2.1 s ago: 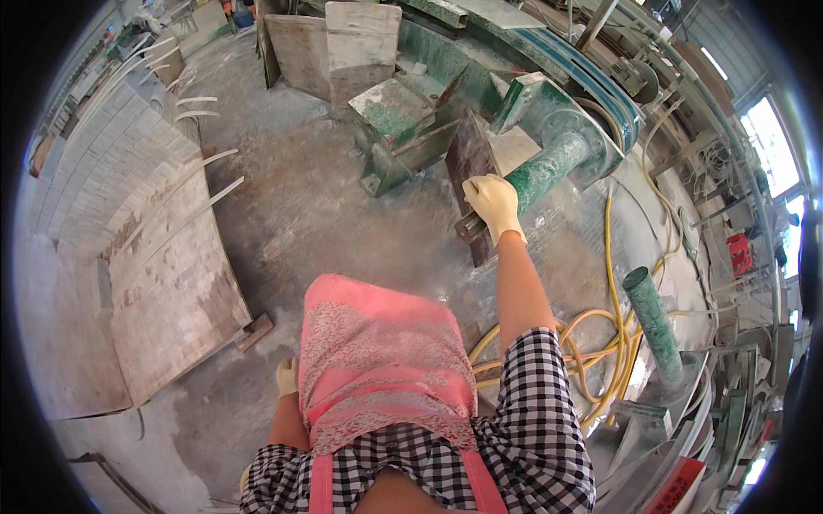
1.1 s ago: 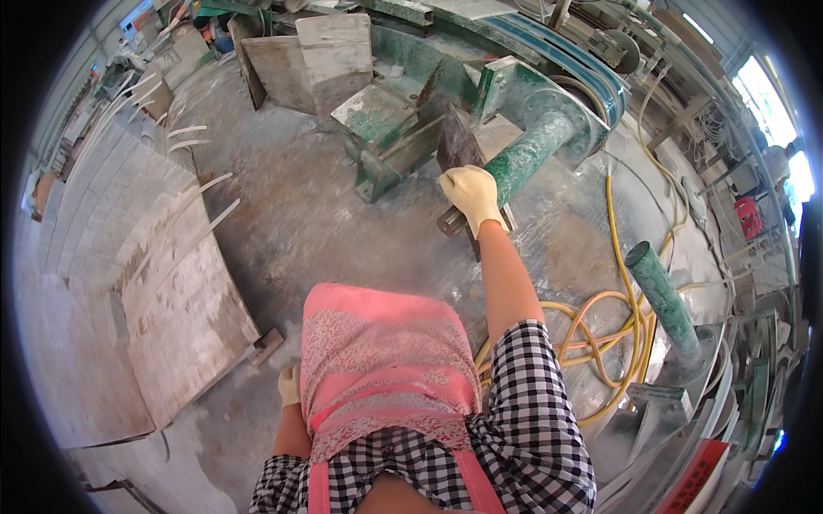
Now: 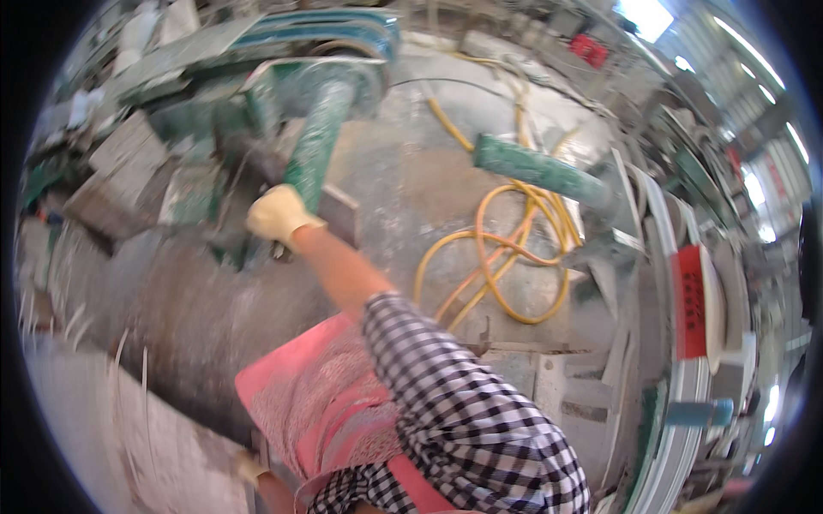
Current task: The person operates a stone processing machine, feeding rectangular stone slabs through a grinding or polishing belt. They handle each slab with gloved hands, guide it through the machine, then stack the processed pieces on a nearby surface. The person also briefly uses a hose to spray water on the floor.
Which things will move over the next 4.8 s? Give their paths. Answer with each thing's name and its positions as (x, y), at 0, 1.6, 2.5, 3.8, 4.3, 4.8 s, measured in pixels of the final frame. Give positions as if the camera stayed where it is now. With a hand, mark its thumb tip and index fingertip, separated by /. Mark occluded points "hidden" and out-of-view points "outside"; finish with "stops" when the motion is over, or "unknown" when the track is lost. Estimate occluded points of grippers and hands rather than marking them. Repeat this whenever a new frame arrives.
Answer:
left hand: (253, 454)/(241, 450) (253, 232)/(267, 207) (234, 221)/(250, 195) (208, 247)/(222, 224) (245, 225)/(255, 202) (222, 207)/(239, 199)
right hand: (263, 222)/(264, 224) (253, 208)/(266, 211) (258, 201)/(273, 207) (254, 199)/(266, 212) (249, 203)/(246, 198) (249, 208)/(264, 213)

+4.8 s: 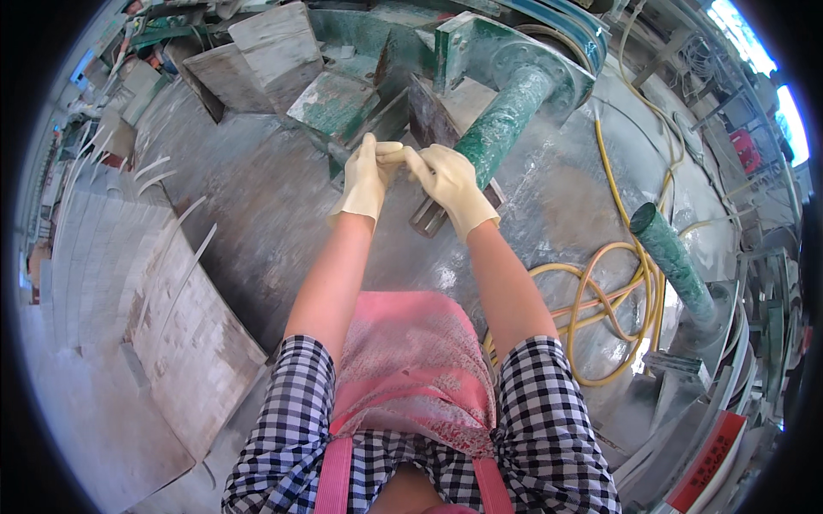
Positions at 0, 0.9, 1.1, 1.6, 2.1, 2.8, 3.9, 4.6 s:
left hand: (371, 136)/(392, 136) (411, 108)/(416, 105) (417, 118)/(418, 111) (522, 173)/(527, 169) (494, 177)/(490, 177) (302, 248)/(305, 243) (247, 187)/(249, 193) outside
right hand: (406, 155)/(419, 167) (408, 162)/(412, 169) (410, 163)/(415, 168) (461, 178)/(465, 177) (443, 162)/(446, 155) (429, 177)/(425, 168) (422, 223)/(425, 208) outside

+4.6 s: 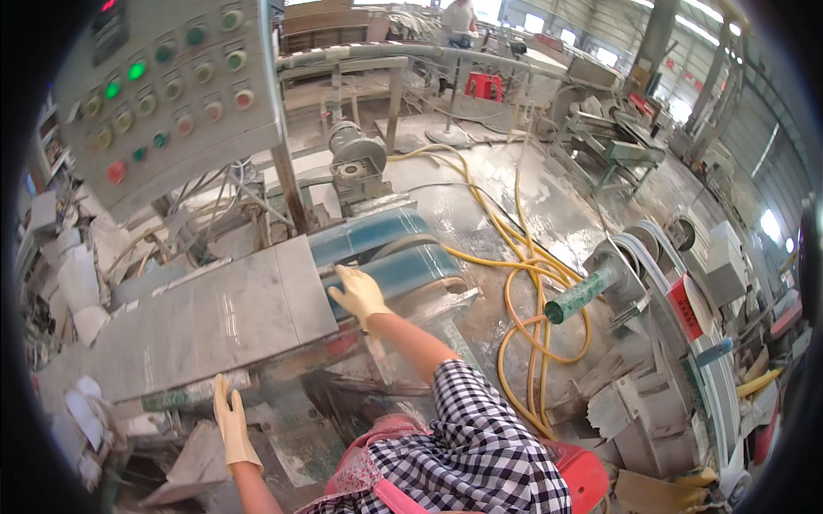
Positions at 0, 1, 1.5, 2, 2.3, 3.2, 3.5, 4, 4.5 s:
bunch of grey rectangular stone tiles: (305, 288) (281, 262) (297, 262) (299, 260) (305, 258) (276, 262) stops
grey rectangular stone tile: hidden hidden (284, 304) (284, 304) (284, 304) (284, 304) (284, 304) (250, 307) (271, 273)
left hand: (234, 394)/(219, 377) (259, 352)/(234, 335) (263, 323)/(241, 306) (297, 295)/(265, 274) (294, 295)/(266, 273) (270, 287)/(256, 279) (274, 307)/(240, 285) (254, 301)/(234, 289) (262, 279)/(269, 281)
right hand: (332, 289)/(340, 272) (285, 301)/(292, 279) (313, 287)/(309, 278) (313, 291)/(312, 277) (315, 289)/(313, 270) (291, 294)/(293, 281) (295, 294)/(296, 282) (295, 293)/(296, 281) (280, 294)/(294, 276)

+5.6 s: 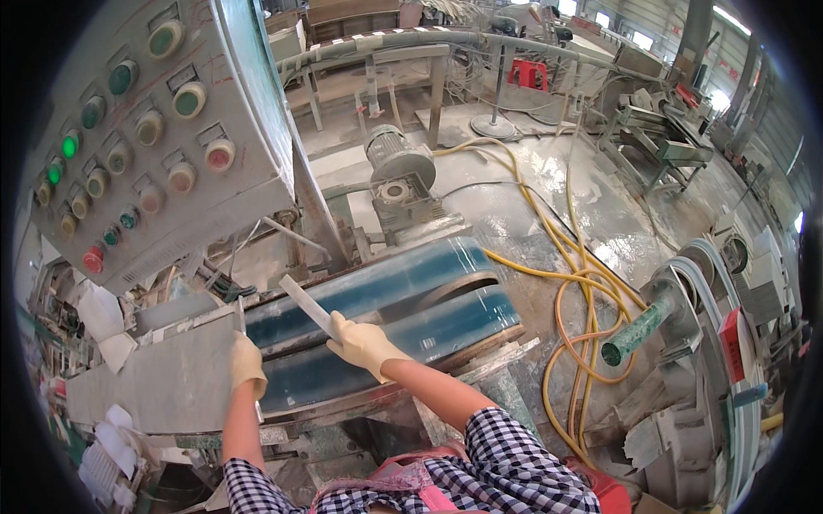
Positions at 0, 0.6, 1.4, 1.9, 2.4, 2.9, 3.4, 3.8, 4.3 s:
bunch of grey rectangular stone tiles: (319, 315) (333, 319) (347, 324) (352, 321) (345, 319) (350, 320) (306, 374) (341, 363) (347, 366)
grey rectangular stone tile: (247, 353) (317, 332) hidden hidden hidden hidden hidden hidden hidden
grey rectangular stone tile: hidden (232, 374) (235, 368) (253, 366) (315, 351) hidden hidden hidden hidden
left hand: (245, 343)/(235, 335) (315, 324)/(322, 321) (259, 357)/(231, 346) (256, 338)/(260, 337) (324, 319)/(336, 320) (253, 435)/(261, 424) (264, 383)/(266, 365) (264, 370)/(274, 355) (273, 371)/(274, 353)
right hand: (331, 343)/(338, 316) (334, 340)/(346, 305) (351, 334)/(356, 300) (353, 327)/(360, 297) (349, 334)/(358, 295) (332, 322)/(345, 296) (340, 376)/(316, 345) (393, 354)/(399, 295) (399, 360)/(405, 312)

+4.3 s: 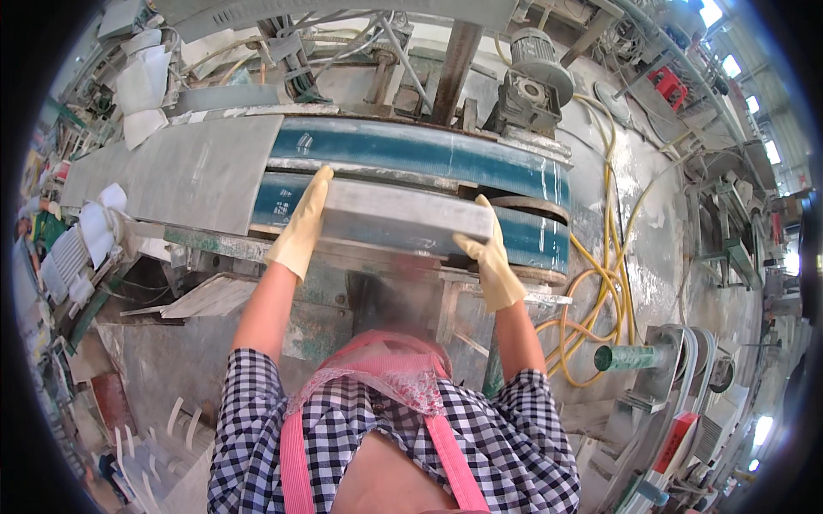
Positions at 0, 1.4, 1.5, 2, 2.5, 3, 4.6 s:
bunch of grey rectangular stone tiles: (401, 218) (311, 374) (299, 416) outside outside outside outside
left hand: (322, 187)/(328, 171) (303, 432)/(293, 411) (311, 472)/(295, 448) outside outside outside outside
right hand: (456, 240)/(482, 200) (350, 342)/(348, 319) (308, 383)/(307, 361) (251, 511)/(247, 499) (153, 491)/(145, 479) (132, 501)/(123, 488) outside

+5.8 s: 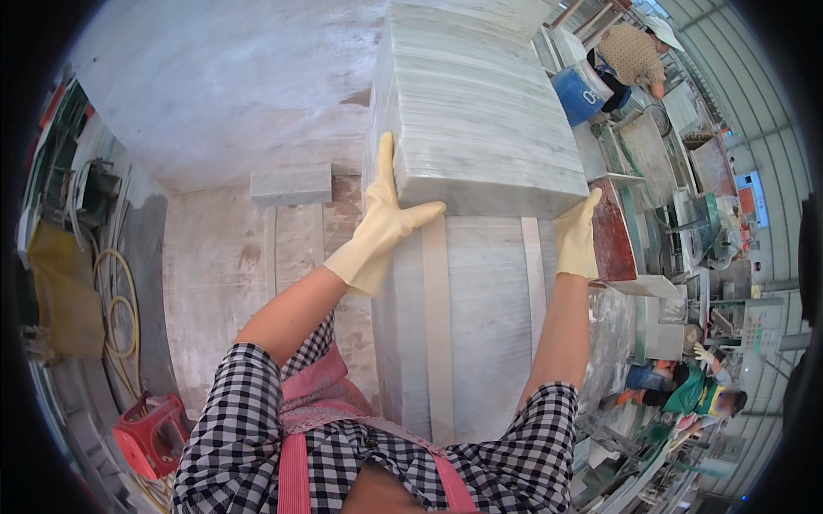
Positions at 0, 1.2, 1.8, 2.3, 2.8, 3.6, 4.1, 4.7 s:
bunch of grey rectangular stone tiles: (491, 184) (492, 178) (491, 171) (493, 163) (493, 163) (493, 163) hidden hidden
left hand: (436, 207)/(383, 141) (395, 93)/(410, 99) (399, 104)/(406, 98) (201, 343)/(200, 343) (196, 330)/(191, 331) (206, 373)/(205, 368) (192, 362)/(191, 356) (302, 480)/(307, 463)
right hand: (591, 195)/(571, 184) (582, 186)/(564, 195) (569, 147)/(564, 148) (525, 254)/(543, 222) (515, 478)/(512, 462) (359, 490)/(354, 488) outside outside

